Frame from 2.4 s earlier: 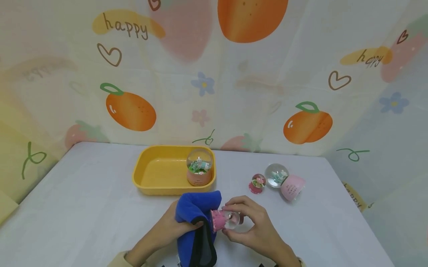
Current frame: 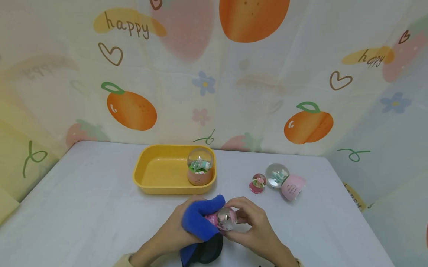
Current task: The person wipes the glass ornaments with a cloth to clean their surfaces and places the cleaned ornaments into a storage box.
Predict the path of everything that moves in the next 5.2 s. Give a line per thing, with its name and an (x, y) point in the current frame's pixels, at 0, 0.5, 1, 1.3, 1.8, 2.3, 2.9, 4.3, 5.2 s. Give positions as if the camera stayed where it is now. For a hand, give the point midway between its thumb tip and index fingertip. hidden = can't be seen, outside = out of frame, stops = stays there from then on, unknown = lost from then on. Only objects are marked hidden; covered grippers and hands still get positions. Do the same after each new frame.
blue and gray cleaning cloth: (200, 227) (199, 228) (199, 226) (199, 225) (197, 223) (199, 226) (197, 223) (209, 242) (209, 244)
small snow globe with pink base: (222, 220) (223, 224) (222, 223) (222, 218) (223, 223) (223, 219) (225, 220) (194, 177) (177, 175)
left hand: (207, 217) (205, 216) (207, 213) (205, 215) (203, 209) (203, 214) (203, 206) (211, 243) (212, 244)
right hand: (219, 217) (217, 224) (218, 225) (218, 218) (218, 224) (218, 218) (222, 218) (190, 177) (170, 174)

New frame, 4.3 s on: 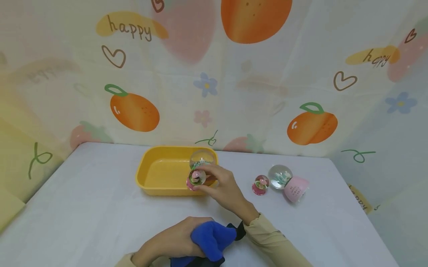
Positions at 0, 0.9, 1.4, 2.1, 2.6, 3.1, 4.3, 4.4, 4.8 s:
small snow globe with pink base: (196, 179) (179, 176) (176, 179) (177, 181) stops
right hand: (192, 179) (172, 175) (171, 176) (174, 177) (179, 181) (194, 182) (245, 181) (248, 179) (253, 180)

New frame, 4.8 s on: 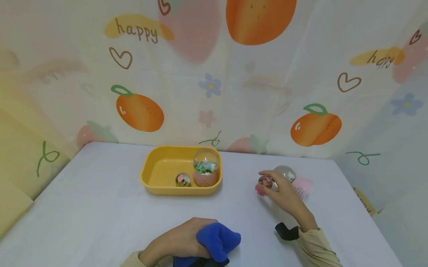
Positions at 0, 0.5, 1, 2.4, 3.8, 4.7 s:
blue and gray cleaning cloth: (215, 244) (215, 245) (214, 243) (200, 212) (202, 222) (202, 222)
small snow globe with pink base: (264, 185) (262, 189) (256, 191) (231, 204) (224, 211) (225, 214)
left hand: (217, 248) (216, 247) (216, 244) (201, 200) (208, 207) (207, 207)
right hand: (256, 180) (254, 188) (249, 188) (225, 202) (218, 209) (219, 214)

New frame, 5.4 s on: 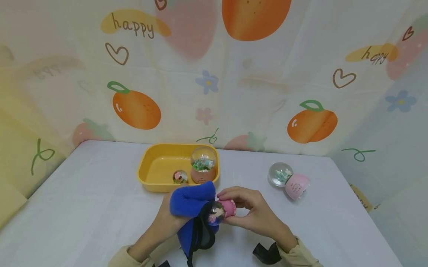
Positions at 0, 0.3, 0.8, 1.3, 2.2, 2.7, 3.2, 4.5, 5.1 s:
small snow globe with pink base: (222, 210) (221, 208) (222, 210) (220, 211) (220, 204) (217, 207) stops
left hand: (196, 198) (203, 204) (204, 204) (207, 205) (199, 196) (204, 201) (206, 200) (205, 201) (199, 194)

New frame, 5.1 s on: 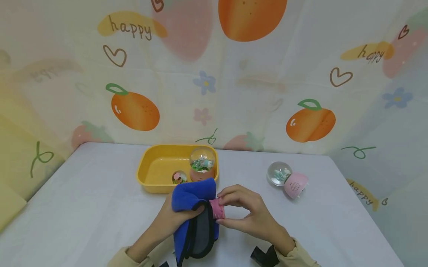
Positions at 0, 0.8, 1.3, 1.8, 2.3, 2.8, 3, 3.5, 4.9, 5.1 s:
small snow globe with pink base: (215, 208) (214, 207) (215, 208) (217, 207) (215, 203) (216, 198) (217, 197) (223, 198) (219, 210) (219, 211)
left hand: (198, 196) (208, 205) (205, 202) (200, 203) (201, 200) (198, 200) (196, 200) (199, 204) (205, 203) (203, 202)
right hand: (215, 212) (217, 206) (219, 201) (221, 200) (217, 198) (216, 194) (216, 193) (218, 196) (212, 211) (212, 214)

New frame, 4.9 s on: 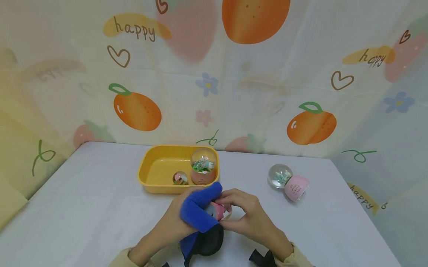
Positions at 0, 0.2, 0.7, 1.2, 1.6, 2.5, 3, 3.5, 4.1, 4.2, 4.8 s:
left hand: (206, 203) (203, 202) (205, 200) (199, 198) (198, 196) (205, 207) (205, 203) (206, 207) (201, 203) stops
right hand: (213, 211) (213, 214) (214, 210) (215, 211) (217, 203) (215, 210) (215, 209) (216, 207) (214, 212) stops

